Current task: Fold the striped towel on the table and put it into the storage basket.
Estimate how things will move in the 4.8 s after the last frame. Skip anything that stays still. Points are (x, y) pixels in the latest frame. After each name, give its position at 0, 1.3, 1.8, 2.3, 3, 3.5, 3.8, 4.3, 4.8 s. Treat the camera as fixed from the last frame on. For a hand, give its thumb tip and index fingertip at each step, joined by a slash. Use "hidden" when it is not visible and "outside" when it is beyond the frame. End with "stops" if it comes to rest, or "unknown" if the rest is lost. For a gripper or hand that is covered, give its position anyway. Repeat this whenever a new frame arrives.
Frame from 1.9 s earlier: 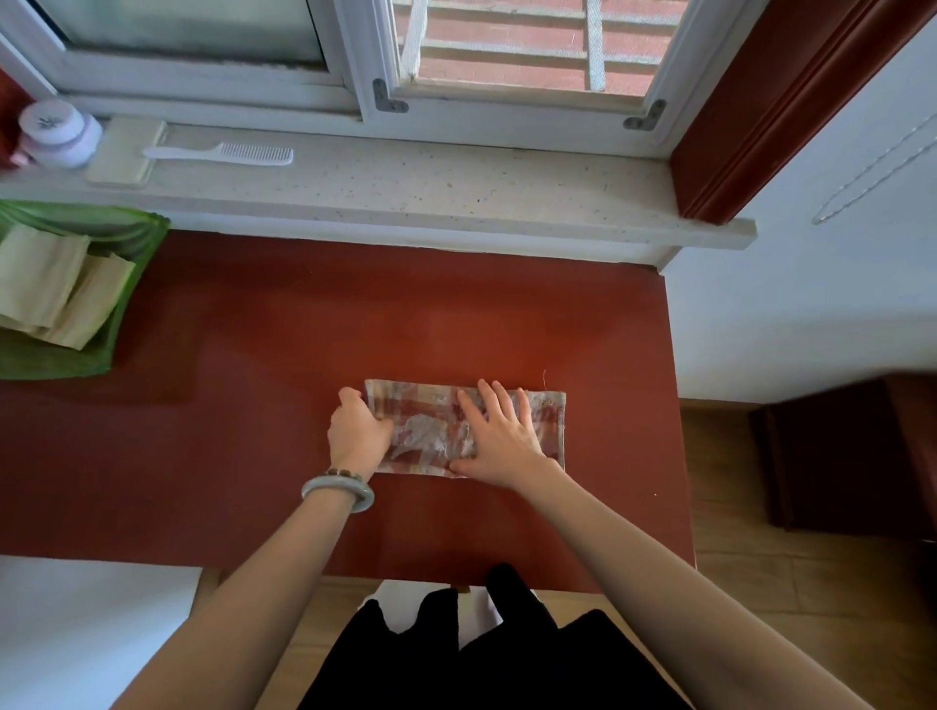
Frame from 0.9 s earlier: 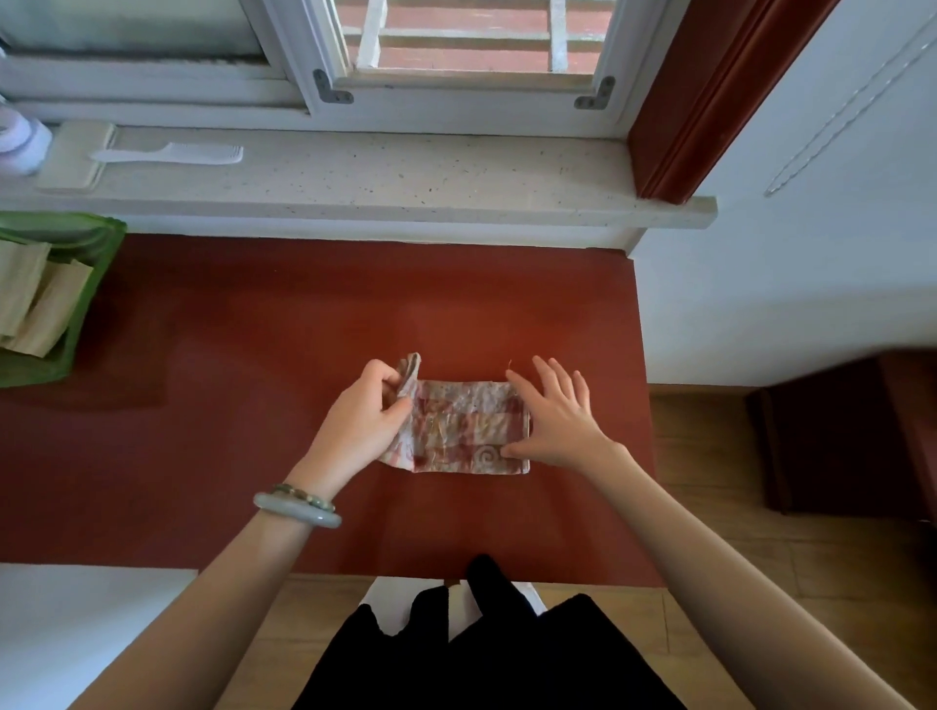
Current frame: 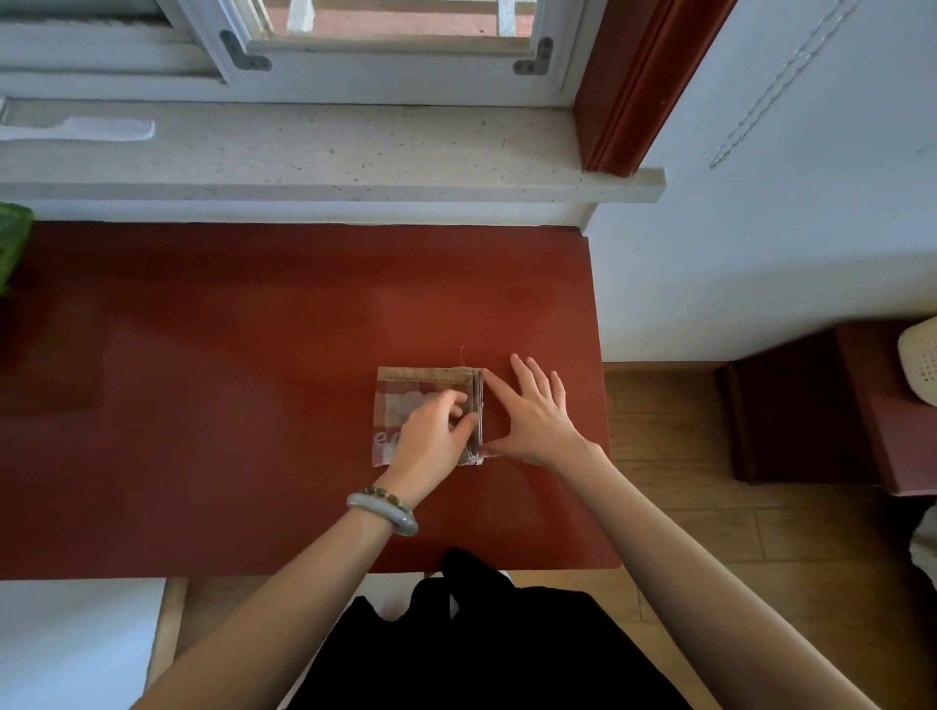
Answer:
striped plaid towel: (427, 414) (425, 417) (412, 417) (448, 439) outside outside outside outside outside
left hand: (474, 411)/(466, 395) (392, 409)/(366, 392) (377, 407)/(392, 396) (408, 412)/(432, 400) (852, 654)/(886, 647) outside outside outside outside
right hand: (478, 444)/(485, 365) (455, 423)/(464, 416) (442, 416)/(440, 409) (502, 454)/(505, 427) outside outside outside outside outside

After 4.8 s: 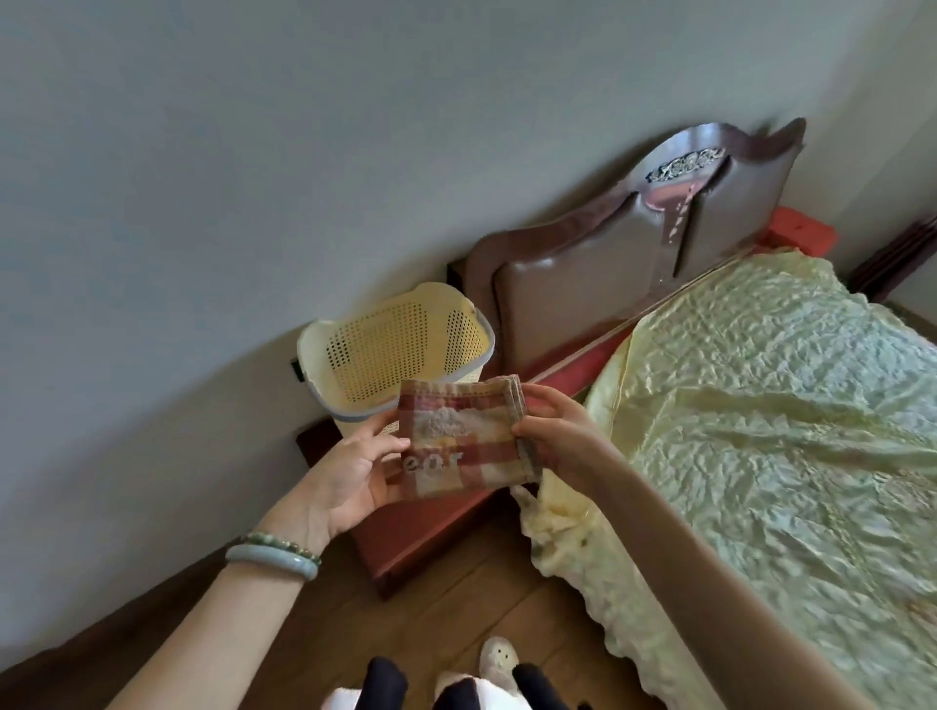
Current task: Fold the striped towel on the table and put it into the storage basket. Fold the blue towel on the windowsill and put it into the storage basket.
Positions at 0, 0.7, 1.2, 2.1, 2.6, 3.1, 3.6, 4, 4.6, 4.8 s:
striped plaid towel: (466, 436) (440, 333) (411, 306) (425, 396) (424, 393) (430, 387) (430, 387) (430, 387) hidden hidden
left hand: (414, 441)/(427, 404) (403, 348)/(407, 325) (380, 311)/(382, 297) (402, 399)/(408, 400) (417, 389)/(408, 391) (393, 318)/(372, 286) (412, 194)/(384, 138) (557, 194)/(564, 104) outside outside
right hand: (511, 430)/(508, 392) (474, 328)/(462, 301) (440, 305)/(431, 285) (439, 383)/(441, 378) (430, 384)/(438, 373) (417, 306)/(405, 273) (459, 208)/(453, 133) (601, 215)/(632, 129) outside unknown

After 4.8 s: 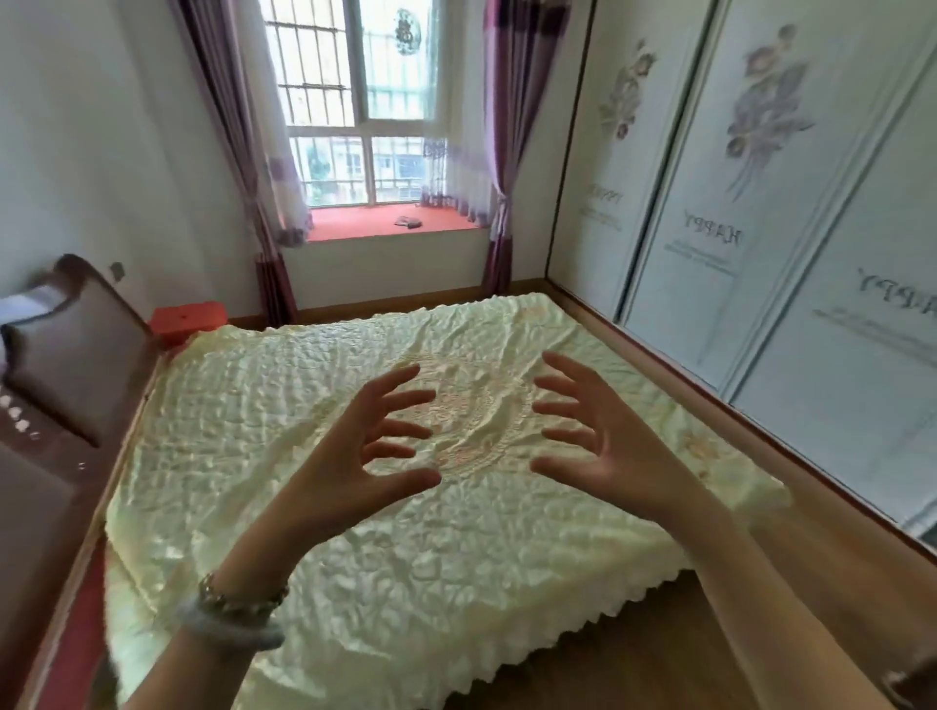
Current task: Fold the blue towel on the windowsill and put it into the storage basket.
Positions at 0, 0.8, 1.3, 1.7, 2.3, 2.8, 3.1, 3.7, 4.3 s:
left hand: (440, 480)/(419, 365) (767, 358)/(786, 293) (869, 346)/(883, 297) outside outside outside outside/(930, 231) (849, 236)/(828, 217) (726, 205)/(711, 190)
right hand: (521, 467)/(538, 350) (849, 379)/(917, 323) outside outside outside outside outside (864, 236)/(855, 214) (737, 206)/(731, 188)

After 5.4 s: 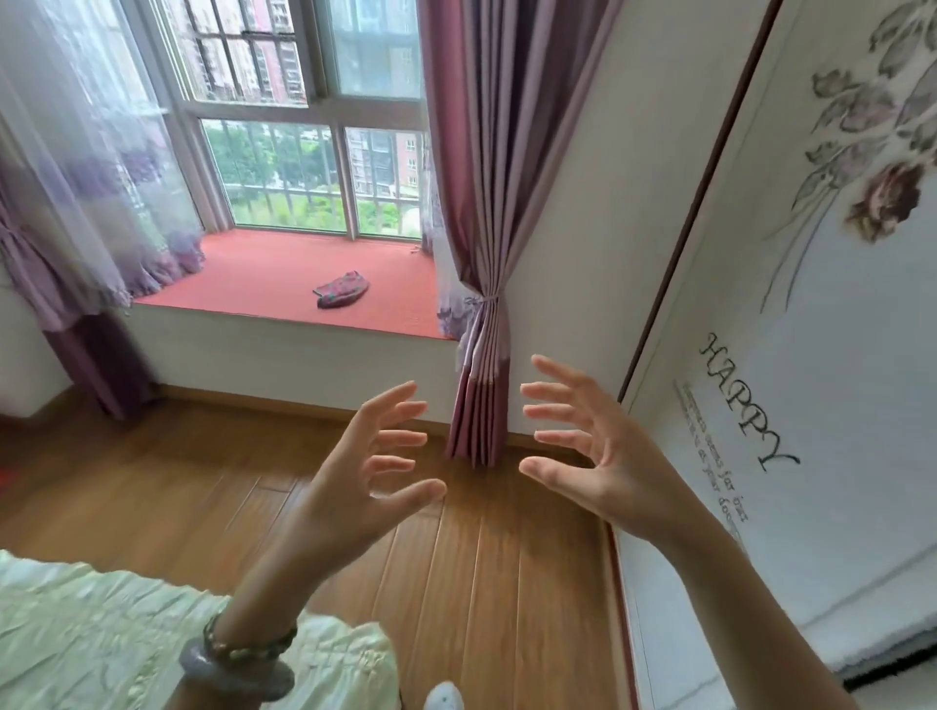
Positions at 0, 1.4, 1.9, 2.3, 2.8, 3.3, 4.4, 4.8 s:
blue and pink polka-dot towel: (341, 290) (341, 290) (341, 290) (341, 290) (341, 290) (341, 290) (322, 242) (308, 197)
left hand: (444, 491)/(417, 383) (319, 200)/(297, 178) (258, 189)/(250, 172) (275, 209)/(272, 190) (298, 237)/(301, 229) (314, 283)/(322, 280) (319, 214)/(318, 211) (303, 153)/(303, 150)
right hand: (519, 466)/(530, 359) (340, 190)/(334, 162) (290, 188)/(290, 160) (303, 198)/(304, 174) (332, 221)/(332, 207) (348, 279)/(349, 277) (323, 223)/(321, 220) (315, 185)/(311, 178)

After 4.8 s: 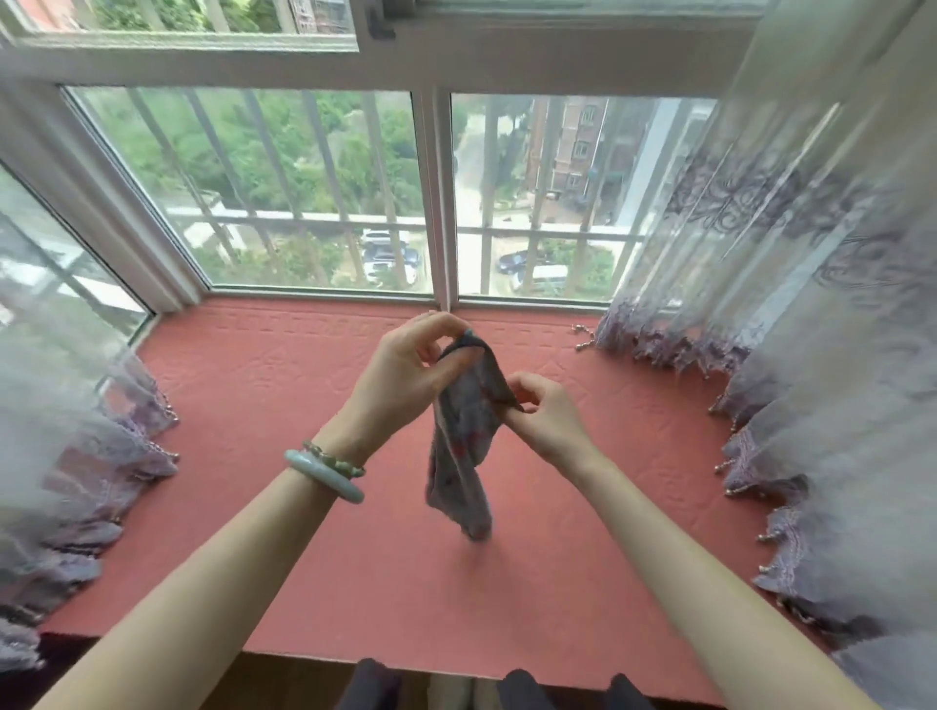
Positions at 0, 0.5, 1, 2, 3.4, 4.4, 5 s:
blue and pink polka-dot towel: (466, 432) (438, 387) (482, 341) (478, 518) (486, 498) (478, 398) (480, 492)
left hand: (475, 352)/(477, 344) (354, 276)/(361, 265) (384, 248)/(387, 236) (384, 589)/(384, 583) (439, 429)/(439, 425) (415, 397)/(417, 393) (414, 556)/(419, 547)
right hand: (494, 411)/(487, 399) (547, 344)/(541, 337) (584, 259)/(567, 250) (571, 606)/(557, 601) (534, 439)/(530, 434) (547, 406)/(541, 398) (548, 552)/(539, 548)

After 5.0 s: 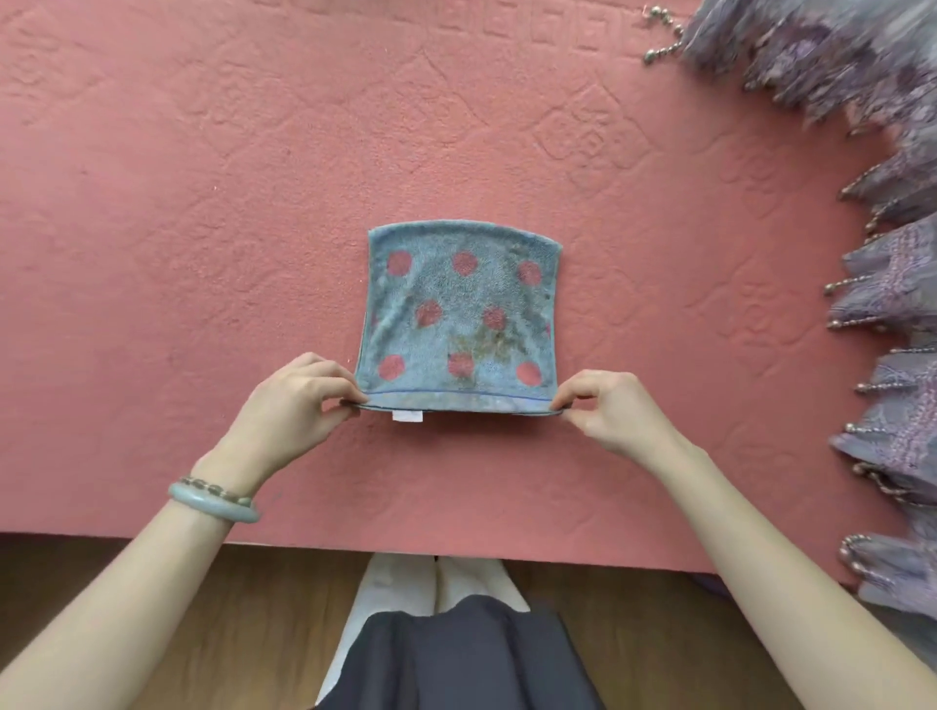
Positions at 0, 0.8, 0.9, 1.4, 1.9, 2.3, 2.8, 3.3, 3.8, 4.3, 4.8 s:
blue and pink polka-dot towel: (460, 318) (460, 347) (460, 339) (459, 336) (459, 334) (443, 329) (404, 339) (404, 328) stops
left hand: (351, 419)/(358, 407) (366, 318)/(371, 306) (373, 293)/(374, 284) (406, 307)/(391, 271) (544, 396)/(545, 403) (510, 370)/(511, 366) (358, 368)/(352, 370) (366, 361)/(364, 303) (378, 371)/(377, 301) (381, 341)/(346, 310) (378, 333)/(381, 322)
right hand: (567, 416)/(553, 411) (562, 331)/(559, 320) (558, 312)/(559, 306) (549, 301)/(546, 295) (552, 306)/(557, 309) (516, 274)/(514, 272) (357, 279)/(365, 274) (439, 355)/(447, 277) (432, 361)/(443, 284) (442, 341)/(462, 314) (434, 339)/(437, 316)

